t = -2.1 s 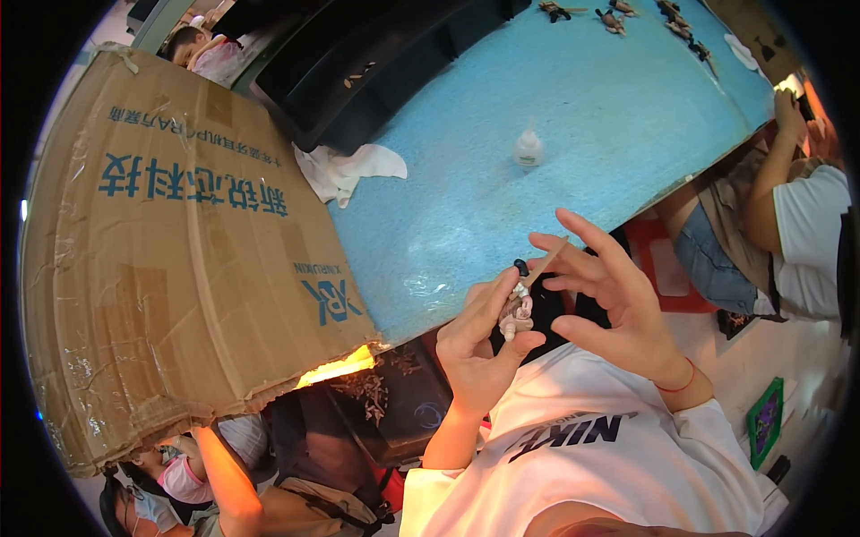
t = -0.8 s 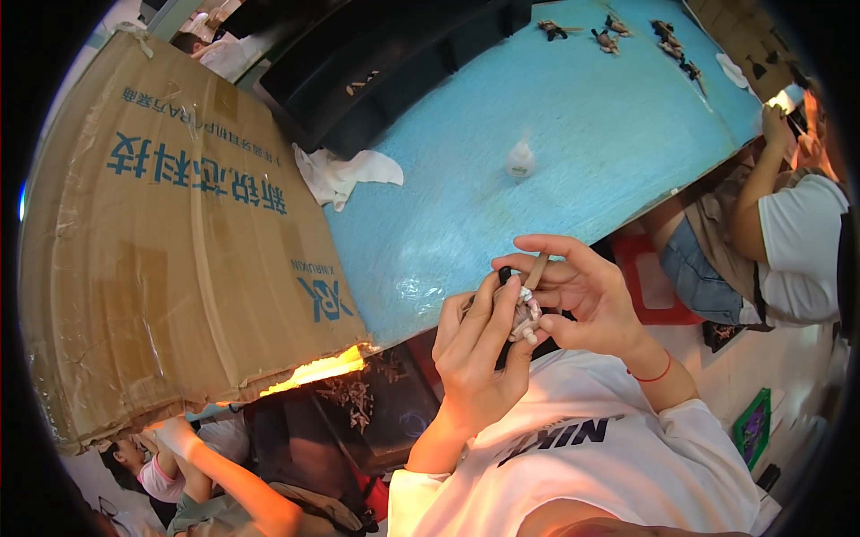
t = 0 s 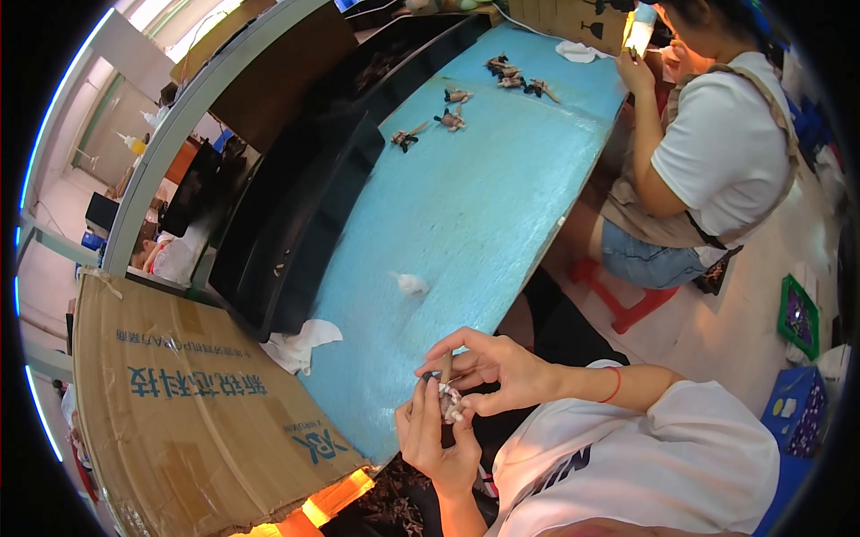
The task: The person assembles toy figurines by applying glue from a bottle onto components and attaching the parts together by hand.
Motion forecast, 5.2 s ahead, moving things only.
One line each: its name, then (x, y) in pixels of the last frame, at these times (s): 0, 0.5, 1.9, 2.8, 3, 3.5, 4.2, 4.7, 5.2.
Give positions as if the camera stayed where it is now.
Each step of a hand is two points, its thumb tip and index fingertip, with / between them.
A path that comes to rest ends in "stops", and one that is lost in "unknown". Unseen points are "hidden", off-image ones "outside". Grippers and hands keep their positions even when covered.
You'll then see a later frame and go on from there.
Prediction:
toy figurine with brown sword: (447, 399) (458, 389) (421, 410) (423, 402) (353, 340) hidden hidden hidden hidden
left hand: (463, 402)/(429, 382) (470, 398)/(439, 371) (386, 422)/(396, 408) (437, 427)/(419, 378) (363, 348)/(346, 327) (279, 269)/(257, 284) (387, 476)/(392, 484) (284, 442)/(279, 436) (268, 433)/(265, 429)
right hand: (464, 410)/(429, 359) (479, 395)/(443, 346) (485, 381)/(454, 339) (493, 369)/(460, 337) (495, 368)/(464, 346) (514, 305)/(498, 297) (497, 266)/(482, 262) (473, 286)/(457, 284) (474, 302)/(458, 303)

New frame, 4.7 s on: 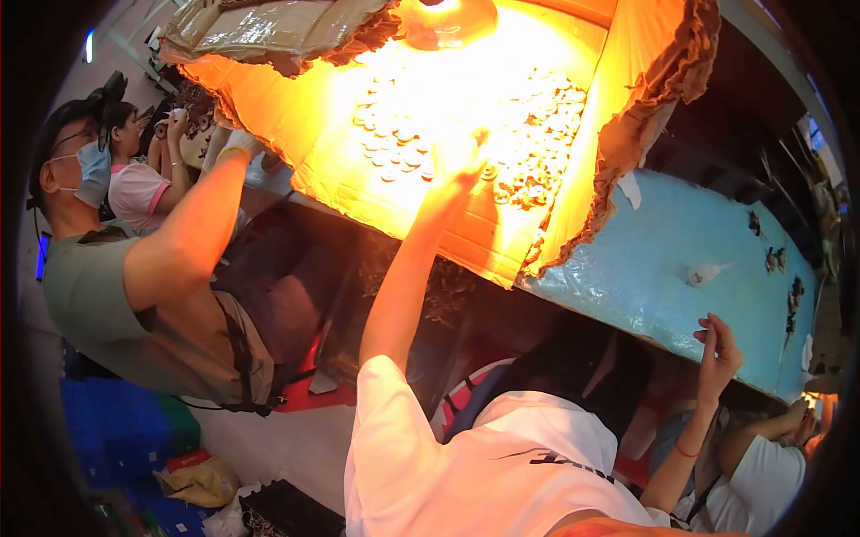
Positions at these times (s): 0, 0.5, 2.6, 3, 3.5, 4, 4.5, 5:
toy figurine with brown sword: (755, 223) (755, 223) (751, 265) (688, 354) (663, 337) (613, 317) (638, 322) (639, 330)
white plastic glue bottle: (703, 275) (703, 275) (703, 275) (703, 275) (703, 275) (704, 277) (728, 382) (720, 407)
left hand: (473, 155)/(475, 148) (474, 133)/(474, 129) (650, 334)/(665, 325) (680, 364)/(687, 350) (652, 328)/(666, 329) (618, 326)/(623, 312) (643, 330)/(647, 309) (640, 336)/(647, 320)
right hand: (712, 330)/(711, 317) (701, 334)/(698, 321) (745, 263)/(749, 250) (678, 382)/(706, 353) (679, 375)/(699, 356) (687, 286)/(705, 270) (705, 396)/(716, 376) (682, 419)/(715, 400)

